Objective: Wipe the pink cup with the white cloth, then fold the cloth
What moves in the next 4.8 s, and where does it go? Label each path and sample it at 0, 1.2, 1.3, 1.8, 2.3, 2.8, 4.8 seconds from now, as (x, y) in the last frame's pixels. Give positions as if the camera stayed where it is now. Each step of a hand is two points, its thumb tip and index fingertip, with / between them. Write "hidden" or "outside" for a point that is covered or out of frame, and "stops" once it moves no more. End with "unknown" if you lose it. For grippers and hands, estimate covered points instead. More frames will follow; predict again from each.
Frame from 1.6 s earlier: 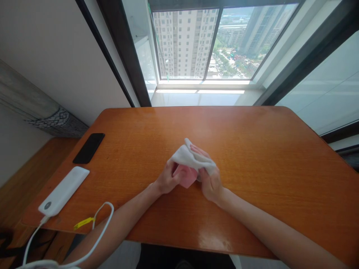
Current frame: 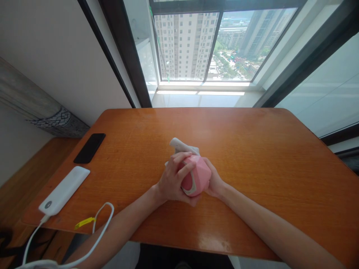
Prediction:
pink cup: (195, 176) (183, 157) (179, 154) (178, 149) (186, 146) (187, 141) (186, 141)
white cloth: (184, 148) (206, 154) (197, 160) (162, 194) (174, 210) (179, 195) (145, 157)
left hand: (199, 197)/(191, 162) (194, 171)/(178, 145) (189, 165)/(174, 143) (186, 172)/(183, 152) (194, 158)/(180, 148) (192, 152)/(182, 143) (121, 155)/(108, 148)
right hand: (197, 157)/(190, 164) (202, 166)/(192, 156) (196, 175)/(187, 160) (180, 214)/(164, 187) (188, 208)/(168, 198) (193, 185)/(185, 195) (181, 148)/(166, 148)

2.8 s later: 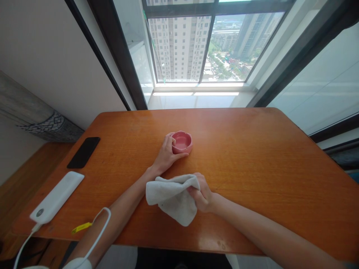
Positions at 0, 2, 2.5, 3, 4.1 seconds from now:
white cloth: (174, 197) (134, 161) (177, 206) (188, 214) (182, 175)
left hand: (187, 153)/(177, 145) (112, 159)/(98, 153) (176, 254)/(183, 253) unknown
right hand: (187, 186)/(180, 196) (168, 151)/(154, 151) (207, 247)/(198, 248) (216, 248)/(209, 237) (183, 184)/(182, 164)

